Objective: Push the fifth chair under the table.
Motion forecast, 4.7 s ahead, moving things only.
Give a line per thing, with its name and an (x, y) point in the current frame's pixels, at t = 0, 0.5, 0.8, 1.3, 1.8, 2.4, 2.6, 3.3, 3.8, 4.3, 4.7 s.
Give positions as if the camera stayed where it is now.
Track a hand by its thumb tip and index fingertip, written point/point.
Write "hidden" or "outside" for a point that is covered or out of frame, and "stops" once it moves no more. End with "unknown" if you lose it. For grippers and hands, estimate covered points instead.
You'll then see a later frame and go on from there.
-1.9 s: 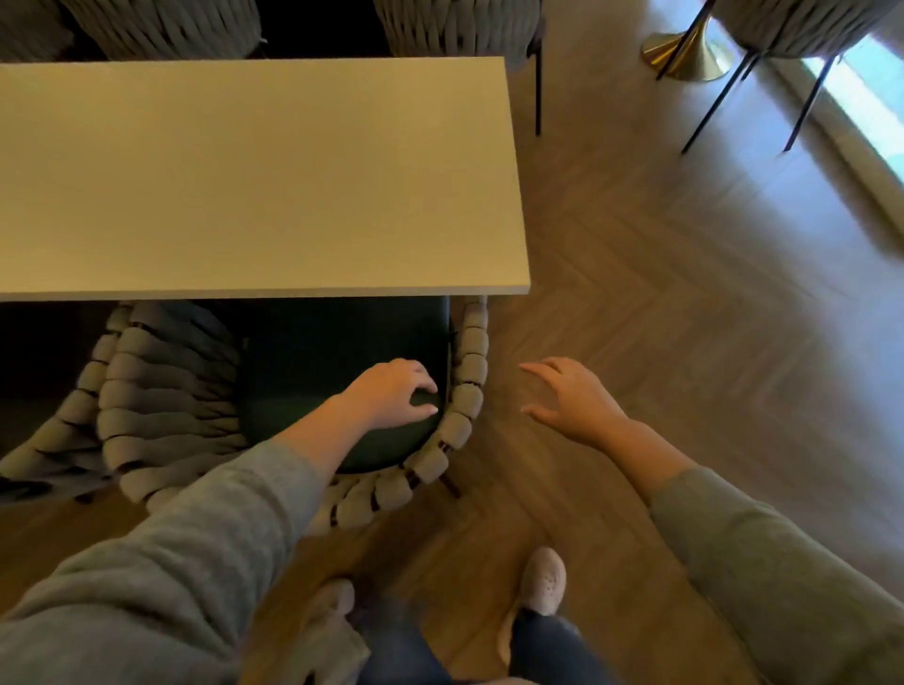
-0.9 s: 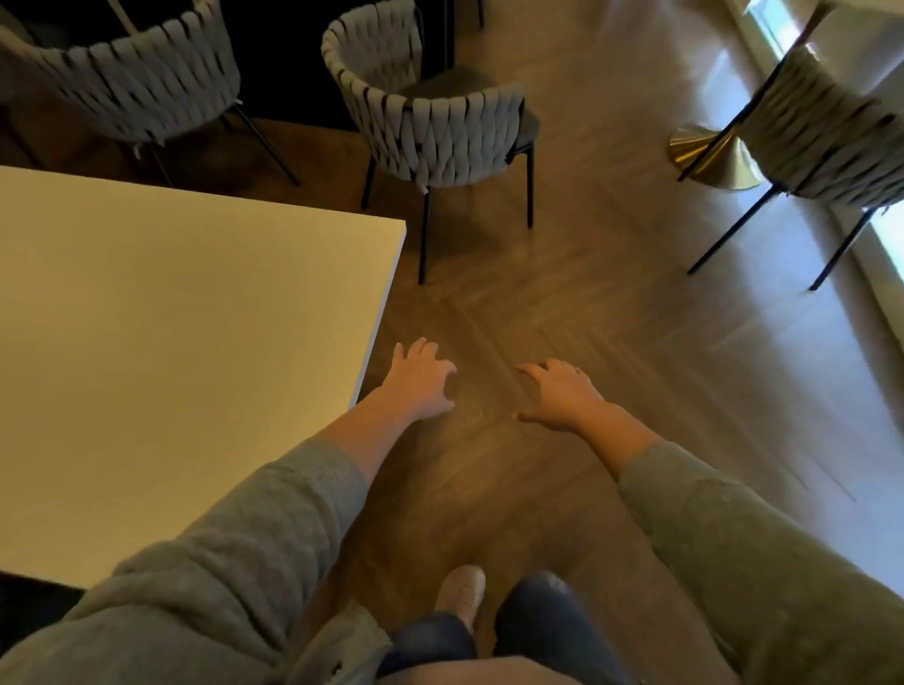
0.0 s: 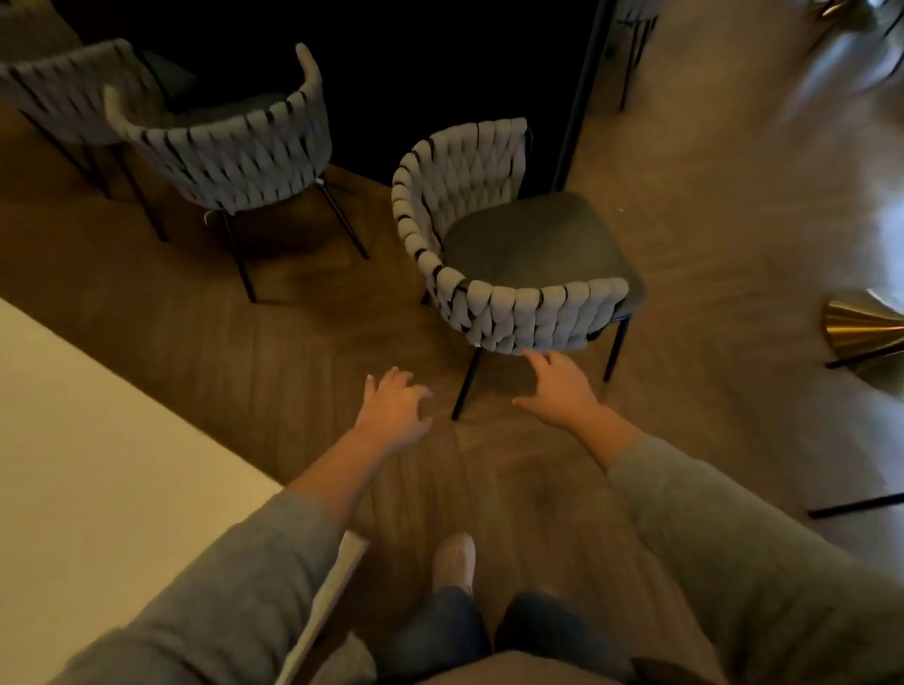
woven chair with olive-gray seat: (511, 254) (511, 254) (518, 252) (517, 267) (502, 263) (446, 277) (415, 285) (424, 299) (473, 304) (435, 279) (399, 235)
left hand: (432, 417)/(432, 393) (431, 281)/(436, 239) (404, 236)/(433, 213) (404, 205)/(422, 217) (396, 212)/(417, 224) (350, 199)/(365, 215) (335, 193)/(344, 209) (384, 195)/(388, 218) (442, 207)/(442, 225) (440, 190)/(434, 205) (452, 163)/(438, 183)
right hand: (511, 398)/(525, 343) (504, 298)/(517, 258) (484, 292)/(498, 260) (437, 286)/(450, 278) (435, 283)/(440, 288) (337, 281)/(346, 285) (293, 271)/(310, 276) (315, 266)/(322, 272) (371, 270)/(377, 278) (348, 225)/(359, 235) (359, 166)/(367, 182)

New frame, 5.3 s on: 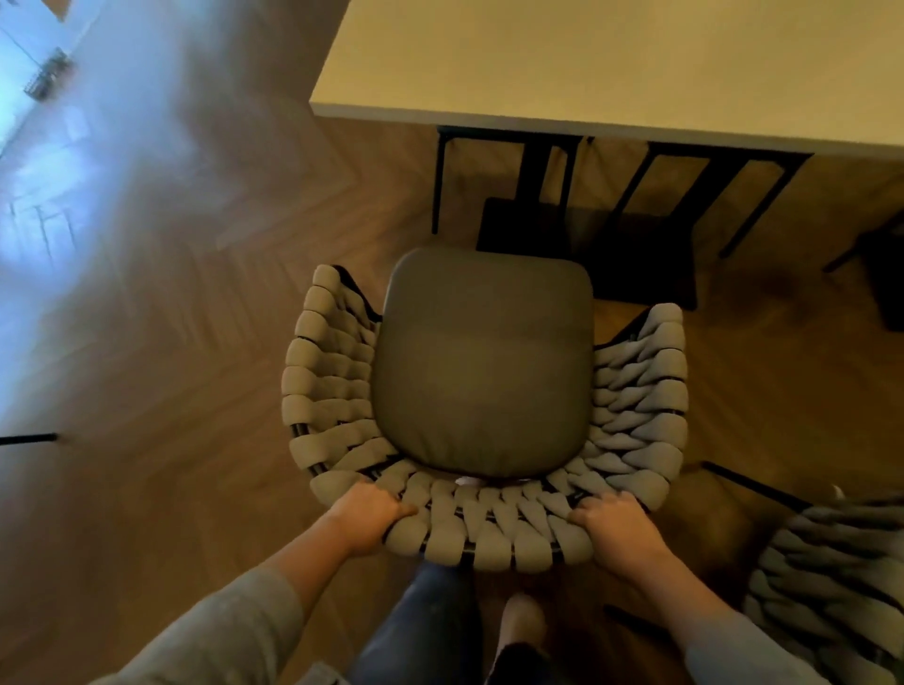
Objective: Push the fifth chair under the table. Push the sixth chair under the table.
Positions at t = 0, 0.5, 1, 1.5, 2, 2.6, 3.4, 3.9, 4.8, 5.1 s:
woven chair with olive-gray seat: (483, 398) (491, 318) (485, 297) (513, 267) (530, 240) (562, 249) stops
woven chair with green seat: (833, 593) (833, 593) (833, 593) (833, 593) (833, 593) (833, 593) (833, 593) outside outside outside
left hand: (394, 519)/(419, 497) (412, 409)/(435, 396) (405, 384)/(428, 368) (442, 343)/(462, 335) (470, 294)/(487, 289) (513, 299)/(531, 290) (816, 445)/(898, 467) outside (735, 584)/(742, 586) (655, 600)/(668, 601)
right hand: (590, 528)/(567, 508) (586, 415)/(570, 410) (577, 379)/(558, 379) (613, 345)/(586, 343) (626, 295)/(601, 293) (640, 305)/(633, 253) (840, 607)/outside outside/(860, 674) outside outside

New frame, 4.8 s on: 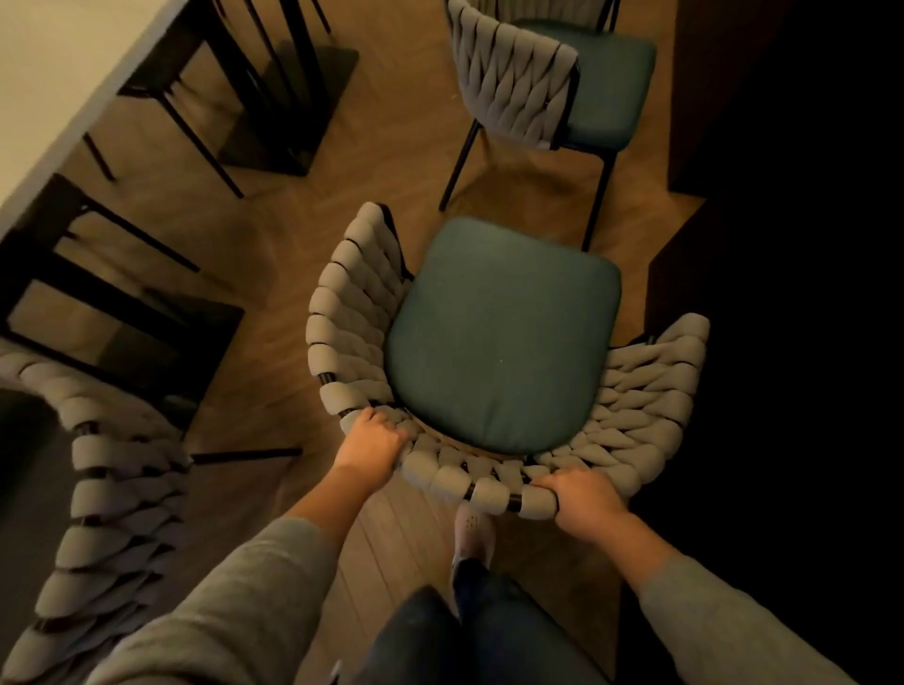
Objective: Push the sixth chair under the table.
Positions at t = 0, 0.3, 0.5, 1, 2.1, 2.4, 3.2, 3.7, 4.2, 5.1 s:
woven chair with green seat: (501, 360) (480, 419) (466, 476) (453, 477) (359, 255) (348, 233) (368, 236) (283, 219) (230, 192) (149, 165)
left hand: (396, 448)/(403, 436) (397, 531)/(404, 511) (392, 608)/(397, 582) (364, 628)/(375, 592) (399, 376)/(389, 363) (381, 348)/(377, 340) (429, 353)/(420, 347) (354, 315)/(350, 313) (297, 283)/(297, 284) (208, 298)/(203, 291)
right hand: (548, 501)/(525, 480) (562, 555)/(541, 530) (579, 617)/(553, 577) (591, 582)/(562, 560) (509, 248)/(478, 258) (482, 222)/(460, 235) (477, 217)/(462, 230) (397, 186)/(383, 205) (358, 166)/(346, 183) (279, 166)/(273, 177)

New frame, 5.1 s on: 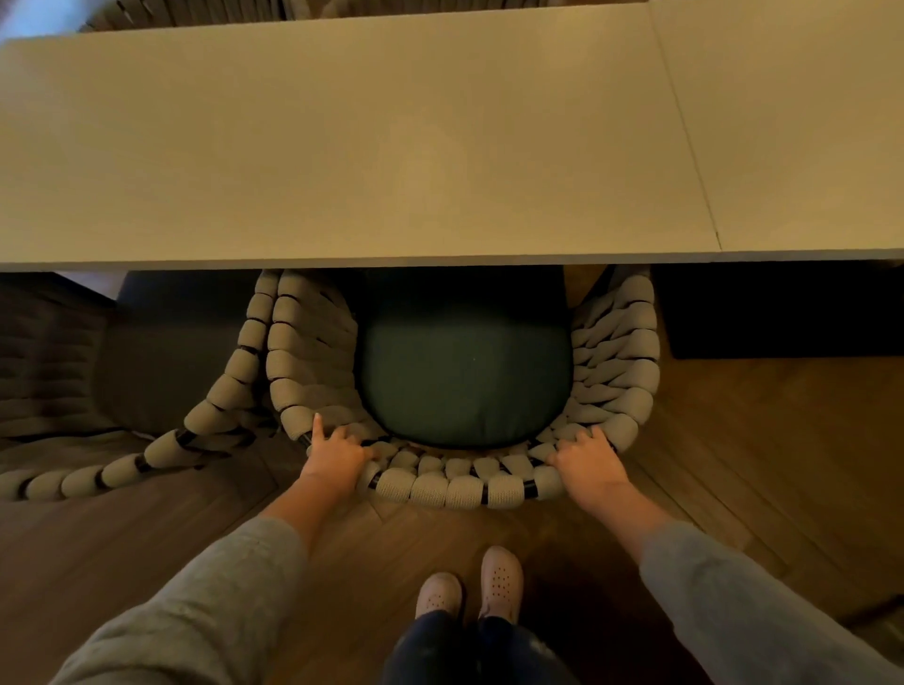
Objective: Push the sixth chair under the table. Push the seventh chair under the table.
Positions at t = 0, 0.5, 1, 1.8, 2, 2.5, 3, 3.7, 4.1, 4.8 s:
woven chair with green seat: (463, 379) (463, 381) (618, 354) stops
left hand: (355, 469)/(378, 443) (357, 465)/(375, 444) (438, 502)/(451, 438) (896, 632)/outside outside outside outside outside outside (710, 625)/(740, 653)
right hand: (570, 469)/(558, 457) (570, 475)/(550, 459) (563, 492)/(555, 427) outside outside outside outside outside outside outside

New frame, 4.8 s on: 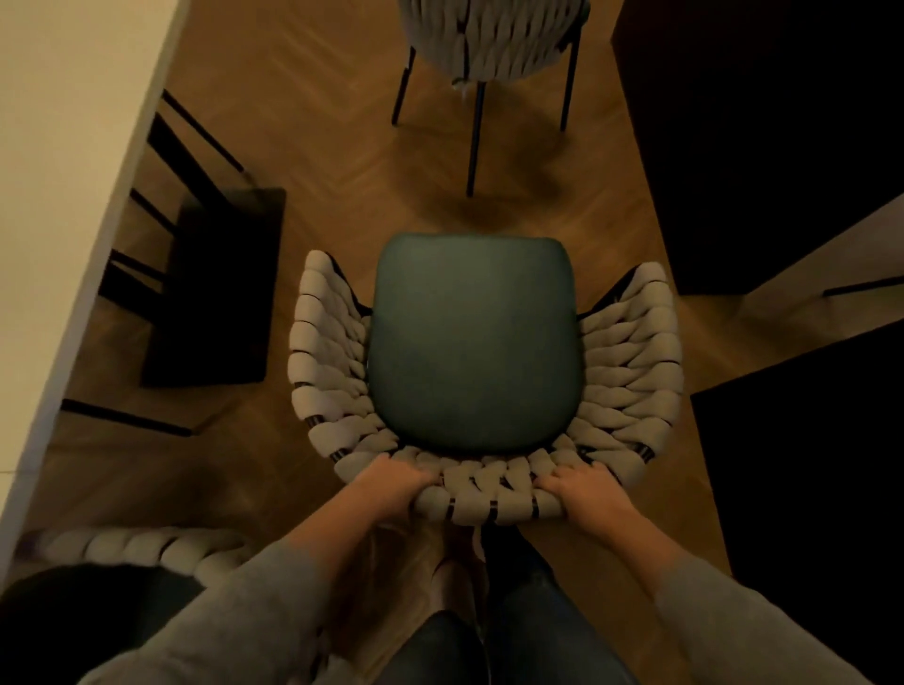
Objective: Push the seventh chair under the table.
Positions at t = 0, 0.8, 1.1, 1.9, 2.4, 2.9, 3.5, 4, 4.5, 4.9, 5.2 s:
woven chair with green seat: (480, 370) (426, 299) (415, 274) (422, 299) (426, 325) (373, 325) (340, 335) (318, 332) (301, 318) (276, 326) (274, 325)
left hand: (418, 514)/(442, 480) (426, 361)/(436, 343) (411, 317)/(417, 312) (506, 329)/(500, 322) (566, 329)/(554, 327) (491, 313)/(468, 296) (429, 316)/(409, 299) (418, 290)/(399, 279) (386, 272)/(370, 264) (341, 290)/(328, 281) (328, 294)/(319, 284)
right hand: (554, 492)/(533, 477) (543, 308)/(521, 308) (521, 265)/(503, 268) (575, 256)/(552, 264) (589, 226)/(571, 242) (501, 208)/(489, 228) (441, 206)/(432, 227) (402, 177)/(397, 199) (379, 170)/(374, 194) (347, 189)/(342, 207) (340, 190)/(332, 209)

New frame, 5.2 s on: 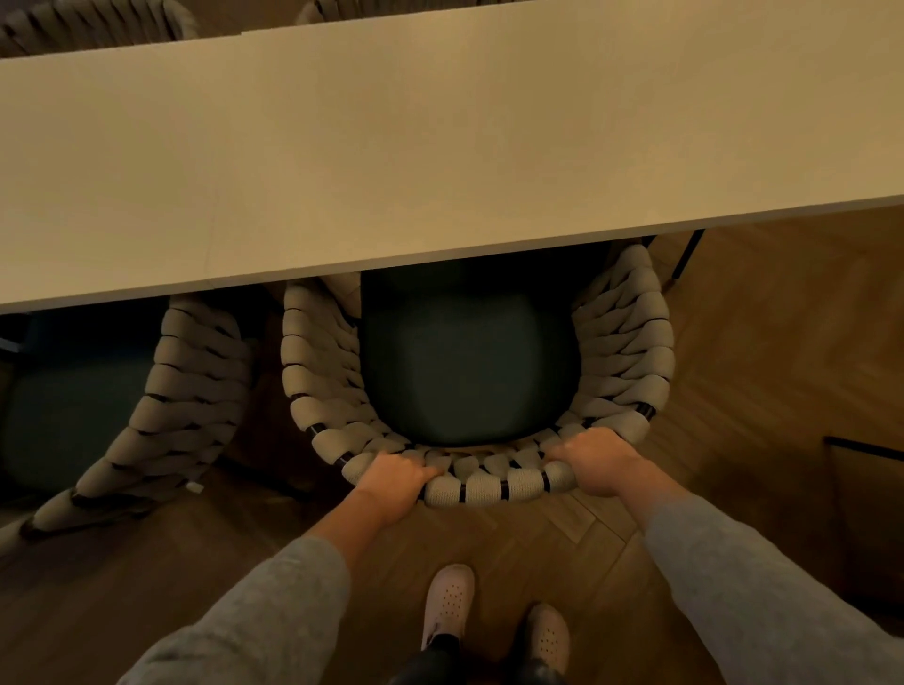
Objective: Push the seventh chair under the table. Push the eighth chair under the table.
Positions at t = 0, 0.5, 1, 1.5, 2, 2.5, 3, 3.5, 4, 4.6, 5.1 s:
woven chair with green seat: (473, 370) (468, 365) (467, 302) stops
left hand: (419, 478)/(441, 457) (433, 505)/(451, 465) (689, 434)/(693, 423) outside outside outside outside outside outside outside outside
right hand: (570, 466)/(546, 456) (579, 464)/(544, 424) (814, 488)/(840, 445) outside outside outside outside outside outside outside outside

